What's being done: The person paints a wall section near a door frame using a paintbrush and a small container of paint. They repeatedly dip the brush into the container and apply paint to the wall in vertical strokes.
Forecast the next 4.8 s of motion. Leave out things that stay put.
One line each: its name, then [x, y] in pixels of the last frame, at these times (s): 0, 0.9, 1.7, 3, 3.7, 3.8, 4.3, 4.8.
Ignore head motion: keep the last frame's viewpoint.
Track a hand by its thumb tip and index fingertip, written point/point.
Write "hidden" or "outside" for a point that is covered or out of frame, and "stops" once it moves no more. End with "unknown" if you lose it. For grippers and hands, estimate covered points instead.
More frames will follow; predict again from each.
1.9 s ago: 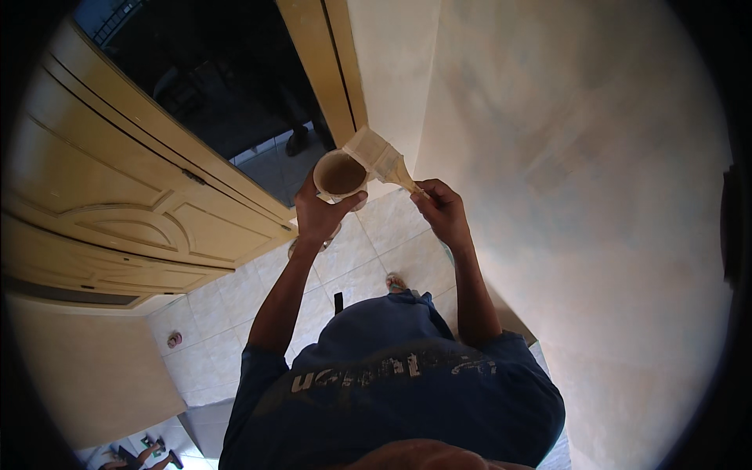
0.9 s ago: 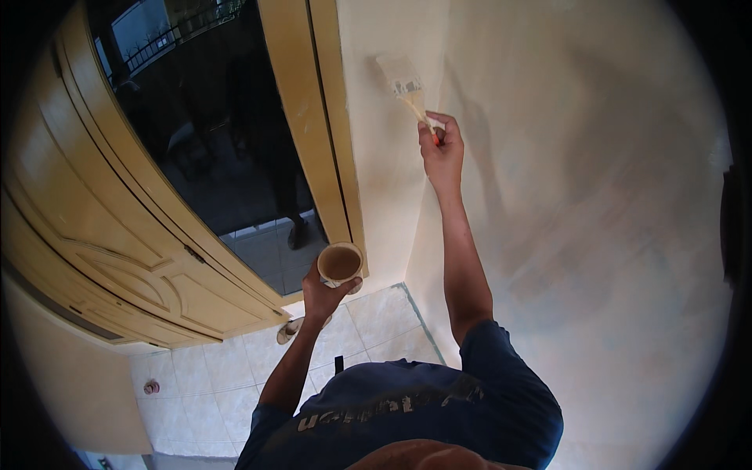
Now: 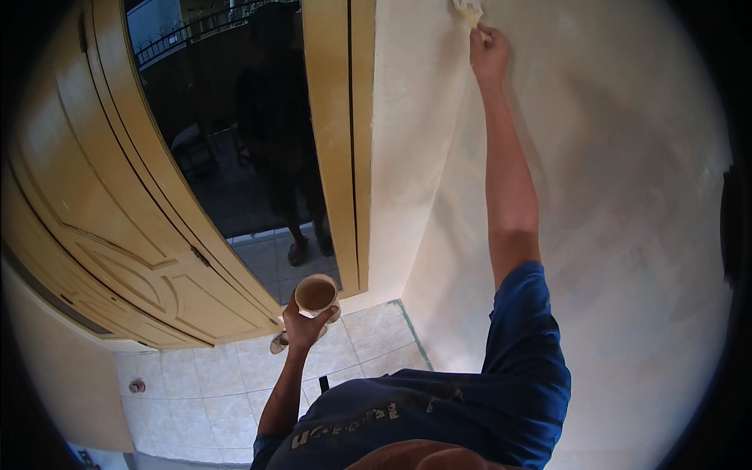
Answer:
wooden paintbrush with orange tip: [469, 8] hidden [449, 139] [424, 217] [446, 121] [450, 107] [472, 40] hidden
right hand: [472, 31]/[477, 28] outside [455, 162]/[458, 160] [429, 221]/[432, 222] [455, 120]/[461, 125] [459, 104]/[466, 109] [489, 38]/[493, 47] outside

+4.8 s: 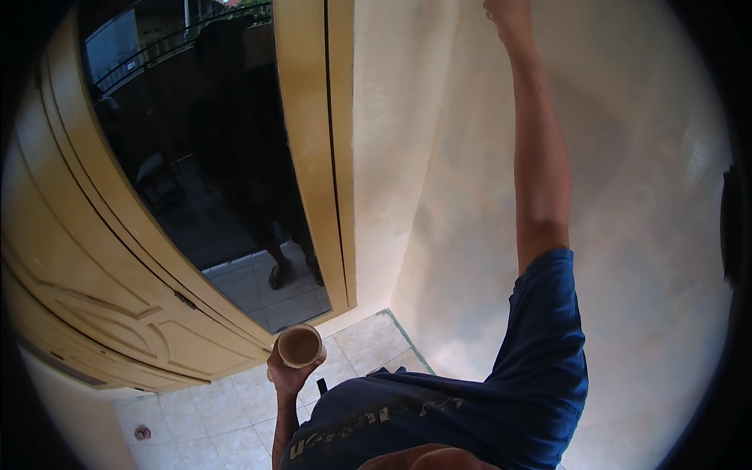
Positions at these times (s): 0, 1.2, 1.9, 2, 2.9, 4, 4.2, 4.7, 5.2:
small round paint container: [300, 347] [307, 350] [306, 350] [304, 350] [293, 361] [273, 384] [271, 383] [274, 378] [280, 375]
wooden paintbrush with orange tip: hidden [390, 231] [401, 216] [404, 201] [376, 275] [297, 315] [297, 315] [305, 304] [328, 303]
left hand: [323, 358]/[295, 335] [329, 362]/[300, 335] [330, 364]/[301, 337] [329, 364]/[300, 336] [318, 372]/[280, 352] [299, 389]/[256, 380] [298, 388]/[255, 378] [299, 386]/[257, 374] [303, 381]/[270, 366]
right hand: outside [397, 252]/[400, 248] [408, 221]/[412, 220] [413, 206]/[416, 205] [391, 296]/[393, 291] [323, 324]/[322, 319] [324, 324]/[323, 319] [330, 319]/[330, 313] [347, 328]/[351, 317]

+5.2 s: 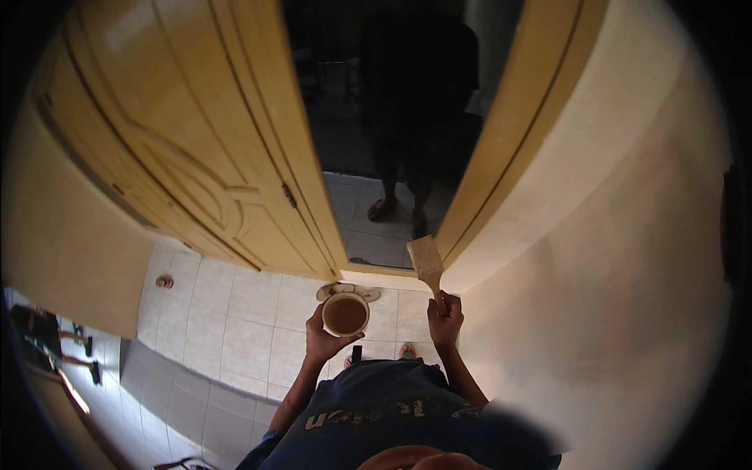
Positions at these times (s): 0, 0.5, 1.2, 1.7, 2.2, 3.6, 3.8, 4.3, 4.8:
small round paint container: [345, 315] [373, 305] [408, 291] [421, 282] [429, 283] [431, 277] [432, 279] [436, 288] [446, 275]
wooden paintbrush with orange tip: [429, 268] [480, 271] [501, 271] [508, 264] [511, 268] [469, 265] [460, 272] [449, 282] [479, 270]
left hand: [364, 332]/[341, 300] [386, 325]/[375, 291] [416, 313]/[408, 276] [429, 305]/[420, 266] [435, 307]/[427, 269] [438, 303]/[429, 256] [437, 305]/[431, 257] [440, 314]/[434, 267] [452, 300]/[448, 254]
right hand: [432, 301]/[441, 293] [470, 305]/[481, 302] [492, 306]/[502, 303] [503, 302]/[511, 299] [503, 305]/[512, 298] [504, 261]/[500, 247] [488, 268]/[480, 252] [466, 281]/[454, 270] [503, 268]/[497, 252]

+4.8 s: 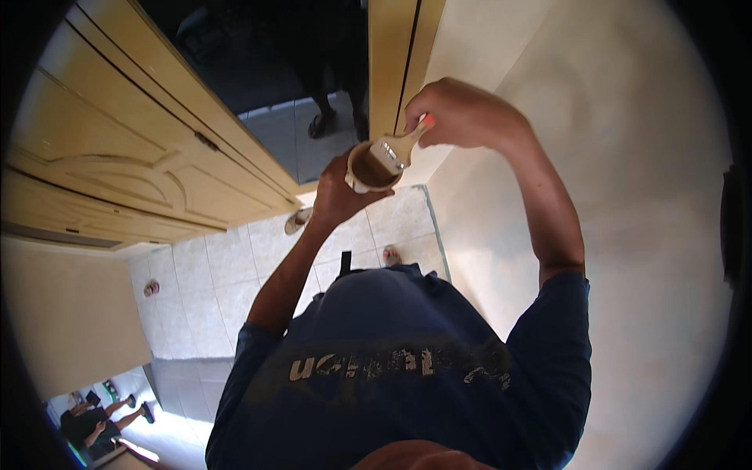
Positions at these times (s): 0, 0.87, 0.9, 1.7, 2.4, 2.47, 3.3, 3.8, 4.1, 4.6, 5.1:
small round paint container: [372, 168] [367, 152] [366, 151] [367, 145] [361, 139] [360, 139] [379, 123] [358, 140] [350, 141] [346, 150] [345, 151]
wooden paintbrush with orange tip: [397, 150] [409, 137] [409, 135] [418, 136] [425, 144] [426, 146] [470, 65] outside hidden [470, 59] hidden
left hand: [389, 192]/[367, 146] [387, 179]/[356, 135] [387, 178]/[356, 135] [389, 170]/[356, 129] [378, 161]/[355, 124] [379, 161]/[355, 124] [397, 142]/[373, 110] [380, 157]/[352, 127] [370, 157]/[342, 130] [367, 167]/[338, 139] [365, 169]/[337, 140]
right hand: [424, 141]/[412, 126] [461, 156]/[453, 139] [462, 155]/[455, 139] [467, 165]/[466, 147] [464, 173]/[466, 161] [465, 174]/[467, 161] [488, 104]/[490, 92] outside unknown

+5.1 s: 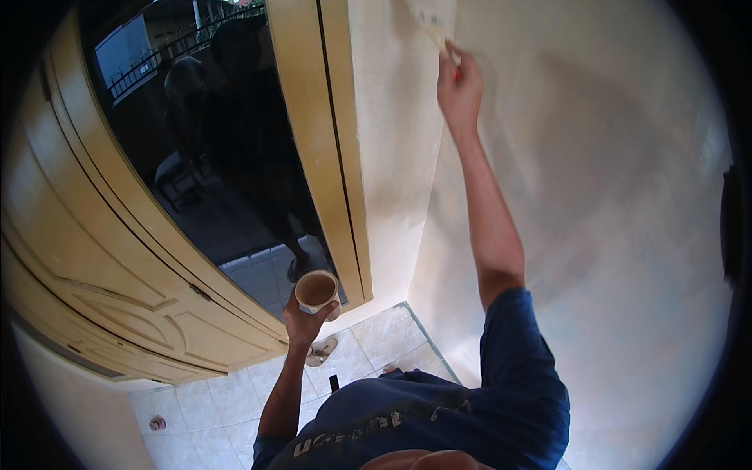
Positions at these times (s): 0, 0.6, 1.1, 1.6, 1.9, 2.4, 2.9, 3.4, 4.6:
small round paint container: [316, 291] [307, 297] [309, 302] [316, 303] [315, 303] [312, 306] [312, 310] [318, 309] [324, 316]
wooden paintbrush with orange tip: [435, 22] [409, 95] [399, 227] [403, 191] [406, 113] [416, 141] [404, 234] [417, 208] [415, 252]
left hand: [335, 303]/[308, 284] [326, 307]/[298, 290] [327, 314]/[299, 293] [333, 316]/[308, 295] [333, 315]/[307, 294] [331, 317]/[305, 295] [332, 322]/[306, 300] [335, 323]/[311, 301] [344, 331]/[320, 307]
right hand: [444, 58]/[448, 48] [419, 126]/[424, 115] [406, 246]/[409, 240] [413, 191]/[415, 191] [425, 111]/[427, 109] [425, 172]/[428, 159] [413, 253]/[414, 247] [427, 209]/[429, 210] [421, 261]/[424, 258]

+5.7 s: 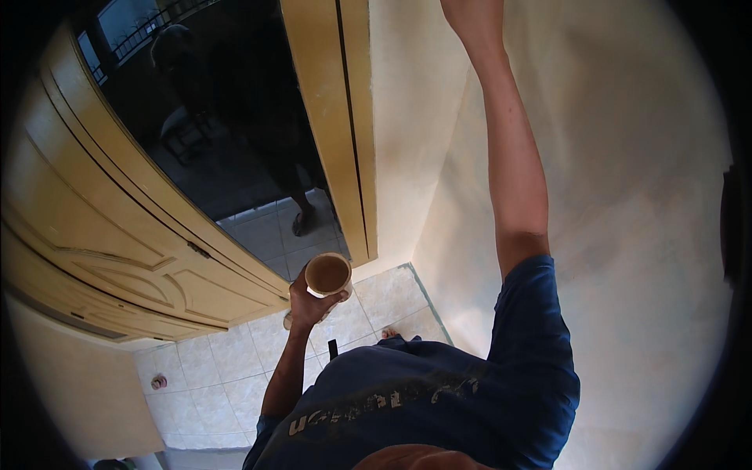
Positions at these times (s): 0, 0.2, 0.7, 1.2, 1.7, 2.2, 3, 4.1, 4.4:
small round paint container: [328, 275] [326, 275] [320, 272] [318, 272] [324, 277] [325, 283] [317, 287] [311, 291] [308, 291]
wooden paintbrush with orange tip: hidden hidden hidden outside [406, 57] [399, 144] [400, 179] outside hidden
left hand: [347, 294]/[322, 262] [345, 292]/[319, 261] [341, 289]/[316, 260] [340, 290]/[315, 261] [342, 294]/[320, 264] [343, 300]/[320, 269] [337, 304]/[311, 275] [330, 307]/[304, 278] [326, 306]/[302, 281]
right hand: outside outside outside outside [418, 92]/[419, 83] [406, 173]/[408, 167] [406, 184]/[408, 183] outside outside

